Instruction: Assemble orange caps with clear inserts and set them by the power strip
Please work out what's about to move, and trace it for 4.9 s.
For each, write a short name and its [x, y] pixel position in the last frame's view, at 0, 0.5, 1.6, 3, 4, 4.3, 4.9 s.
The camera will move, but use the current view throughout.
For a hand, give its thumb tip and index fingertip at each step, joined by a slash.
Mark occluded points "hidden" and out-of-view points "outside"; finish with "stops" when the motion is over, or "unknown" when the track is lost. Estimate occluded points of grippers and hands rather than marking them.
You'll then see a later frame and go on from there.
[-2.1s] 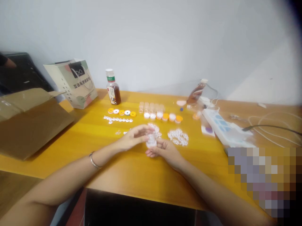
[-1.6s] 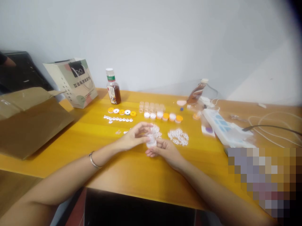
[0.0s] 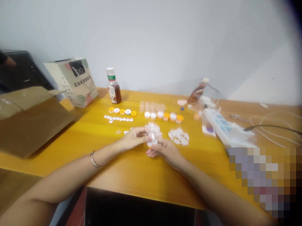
white cap with clear insert: [152, 140] [154, 137] [153, 136] [207, 117] [200, 118] stops
small white round base: [111, 121] [111, 121] [111, 121] [111, 121] [111, 121] [111, 120] [130, 133]
left hand: [152, 139]/[154, 136] [153, 142]/[158, 135] [155, 139]/[155, 137] [161, 193]/[172, 166] [130, 142]/[131, 143] [114, 121]/[115, 121] [140, 142]/[141, 144]
right hand: [150, 145]/[149, 145] [155, 143]/[150, 146] [157, 136]/[153, 141] [202, 114]/[207, 111] [148, 147]/[153, 154] [149, 146]/[153, 154] [156, 139]/[159, 149]

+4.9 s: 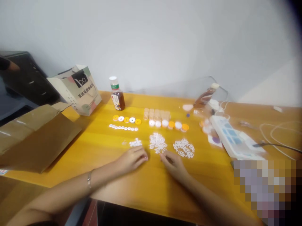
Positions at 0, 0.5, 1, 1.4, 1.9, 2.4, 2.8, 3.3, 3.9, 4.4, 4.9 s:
small white round base: [135, 145] [155, 160] [154, 160] [154, 160] [154, 160] hidden hidden hidden hidden hidden hidden
orange disc with center hole: [116, 118] [116, 118] [116, 118] [116, 118] [115, 117] [152, 158] [154, 160] stops
left hand: [146, 158]/[146, 158] [156, 162]/[156, 161] [127, 143]/[128, 142] [123, 136]/[123, 137] [118, 119]/[117, 115] [154, 164]/[158, 156] [155, 168]/[159, 158] [123, 138]/[123, 139] [128, 142]/[129, 142] [155, 159]/[154, 159] [155, 162]/[159, 160]
right hand: [161, 154]/[165, 163] [162, 156]/[165, 163] [160, 157]/[162, 163] [160, 158]/[162, 163] [161, 159]/[161, 164] [162, 157]/[161, 158] [161, 158]/[160, 161] [161, 158]/[160, 162] [160, 158]/[160, 161] [156, 160]/[156, 161] [158, 160]/[158, 163]

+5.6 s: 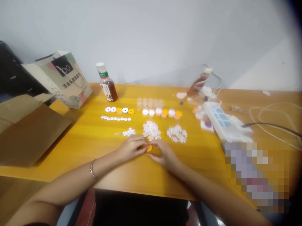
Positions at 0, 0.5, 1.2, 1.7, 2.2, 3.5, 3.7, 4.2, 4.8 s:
left hand: [148, 148]/[149, 147] [149, 148]/[150, 148] [143, 153]/[149, 148] [142, 154]/[148, 149] [143, 155]/[148, 152] [133, 145]/[135, 147] [142, 146]/[145, 147] [145, 147]/[147, 148] [147, 150]/[146, 149]
right hand: [150, 153]/[149, 145] [150, 152]/[148, 146] [150, 152]/[148, 148] [150, 152]/[147, 151] [150, 152]/[146, 152] [148, 151]/[147, 145] stops

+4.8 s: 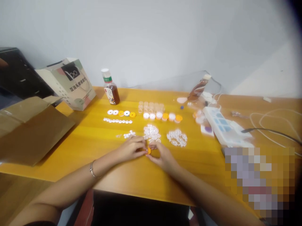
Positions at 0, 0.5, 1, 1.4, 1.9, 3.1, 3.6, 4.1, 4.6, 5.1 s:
orange disc with center hole: [148, 150] [150, 149] [149, 147] [149, 145] stops
left hand: [147, 152]/[146, 152] [148, 152]/[149, 151] [124, 134]/[126, 133] [128, 136]/[129, 136] [132, 136]/[135, 134] [140, 151]/[147, 150] [143, 142]/[144, 138] [144, 146]/[148, 144] [146, 145]/[148, 143] [146, 145]/[147, 144]
right hand: [149, 154]/[149, 147] [148, 155]/[148, 148] [149, 151]/[150, 144] [150, 150]/[150, 143] [151, 149]/[150, 140] [148, 150]/[149, 140] stops

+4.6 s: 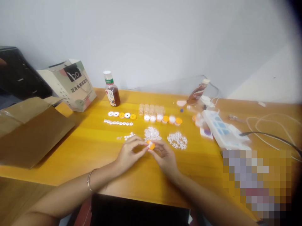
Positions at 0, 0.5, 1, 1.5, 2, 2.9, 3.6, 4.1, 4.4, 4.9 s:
orange disc with center hole: [151, 145] [150, 146] [149, 147] [152, 143] [154, 141] [157, 135] [156, 138] hidden hidden hidden
white round cap: [146, 118] [146, 118] [146, 118] [146, 118] [147, 119] [150, 132] [152, 138] [152, 142] [151, 145] [149, 146]
left hand: [147, 148]/[149, 145] [147, 147]/[148, 146] [147, 148]/[144, 147] [142, 127]/[145, 127] [147, 120]/[147, 122] [147, 135]/[150, 127] [151, 142]/[158, 133] [150, 145]/[159, 138] [149, 146]/[159, 139] [149, 150]/[157, 142]
right hand: [150, 151]/[151, 143] [149, 151]/[152, 143] [149, 152]/[150, 145] [152, 148]/[154, 139] [153, 146]/[155, 136] [157, 140]/[157, 129] [154, 144]/[154, 131] [154, 147]/[153, 137] [152, 148]/[152, 140] [151, 151]/[150, 142]

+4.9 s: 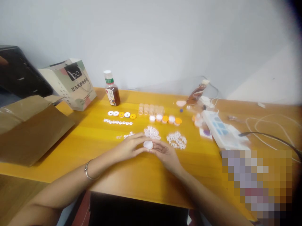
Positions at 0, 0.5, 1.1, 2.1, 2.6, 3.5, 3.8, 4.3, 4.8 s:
white round cap: [148, 145] [149, 150] [148, 156] stops
white plastic ring insert: hidden hidden hidden hidden [161, 136] [153, 142] stops
white spoked plastic insert: hidden hidden hidden [146, 136] [145, 136] [144, 137] [148, 140] stops
left hand: [148, 149]/[156, 141] [149, 156]/[156, 146] [147, 160]/[154, 155] [146, 140]/[146, 141] [145, 140]/[145, 141] [145, 140]/[145, 136] [147, 143]/[148, 138] [148, 144]/[151, 141] [148, 143]/[152, 139]
right hand: [150, 150]/[149, 142] [153, 149]/[154, 141] [171, 134]/[175, 138] [169, 139]/[173, 141] [161, 139]/[164, 138] [154, 143]/[152, 142] [152, 145]/[149, 144] stops

